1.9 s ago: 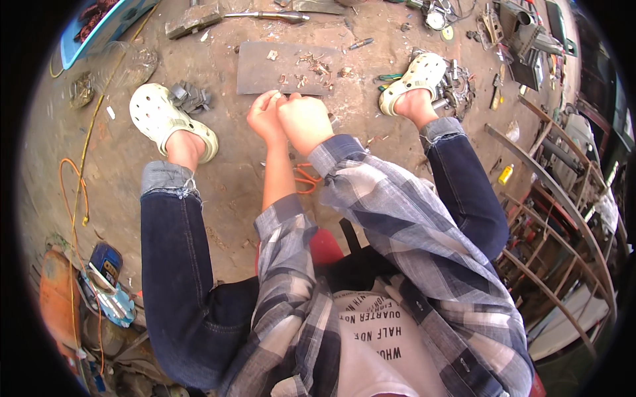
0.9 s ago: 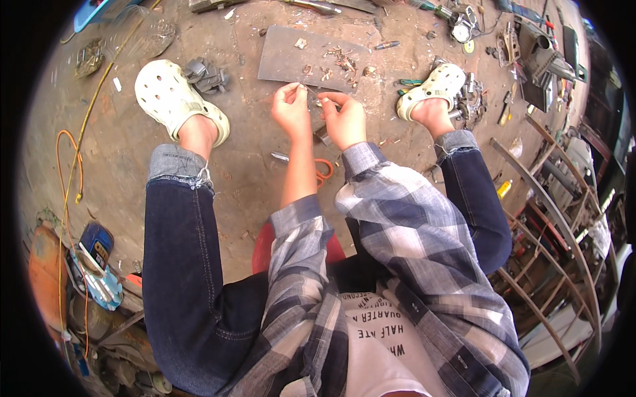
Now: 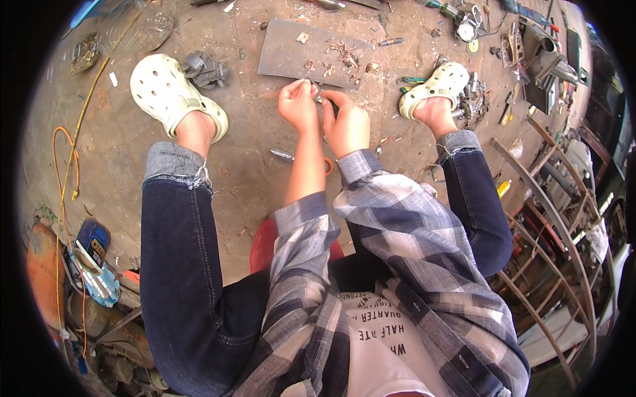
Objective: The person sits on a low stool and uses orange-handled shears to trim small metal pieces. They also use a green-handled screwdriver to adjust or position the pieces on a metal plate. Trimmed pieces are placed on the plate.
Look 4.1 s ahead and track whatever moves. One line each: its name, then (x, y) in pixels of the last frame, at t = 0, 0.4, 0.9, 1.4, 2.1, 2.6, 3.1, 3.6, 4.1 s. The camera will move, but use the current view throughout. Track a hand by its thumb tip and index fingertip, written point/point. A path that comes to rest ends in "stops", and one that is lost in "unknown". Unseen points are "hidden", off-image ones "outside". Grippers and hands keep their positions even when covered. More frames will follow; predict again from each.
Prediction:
green-handled screwdriver: (326, 103) (325, 104) (324, 105) (325, 101) (326, 95) (349, 94) (393, 114) (439, 163) (450, 194)
small metal piece: (312, 85) (311, 86) (311, 86) (304, 84) (307, 83) (311, 80) (349, 57) (396, 88) (419, 126)
left hand: (305, 80)/(302, 80) (304, 82)/(301, 82) (304, 82)/(301, 82) (301, 82)/(298, 82) (299, 79)/(295, 77) (303, 80)/(303, 79) (335, 65)/(338, 55) (379, 104)/(386, 89) (405, 142)/(411, 133)
right hand: (327, 101)/(326, 95) (324, 103)/(324, 96) (323, 107)/(322, 99) (317, 101)/(315, 96) (325, 98)/(326, 93) (347, 95)/(348, 82) (391, 131)/(403, 107) (434, 188)/(452, 178) (446, 210)/(463, 211)

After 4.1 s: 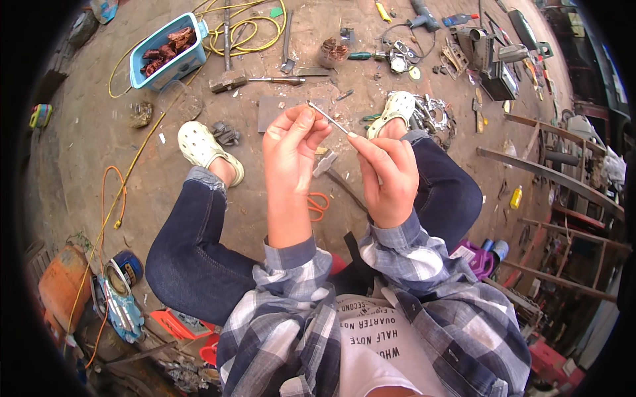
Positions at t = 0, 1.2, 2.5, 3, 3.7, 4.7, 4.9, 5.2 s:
green-handled screwdriver: (349, 134) (356, 146) (343, 134) (351, 148) (376, 140) (375, 131) (372, 132) (383, 135)
small copper-colored metal piece: hidden hidden hidden (300, 128) (348, 125) (364, 150) stops
left hand: (304, 113)/(309, 109) (299, 121)/(303, 115) (214, 108)/(217, 105) (295, 131)/(296, 125) (343, 127)/(342, 120) (361, 157)/(360, 145) stops
right hand: (365, 155)/(358, 137) (369, 170)/(366, 149) (349, 152)/(349, 134) (354, 160)/(354, 147) (369, 151)/(364, 149) (369, 149)/(360, 150) (366, 150)/(355, 150) (368, 155)/(365, 147)

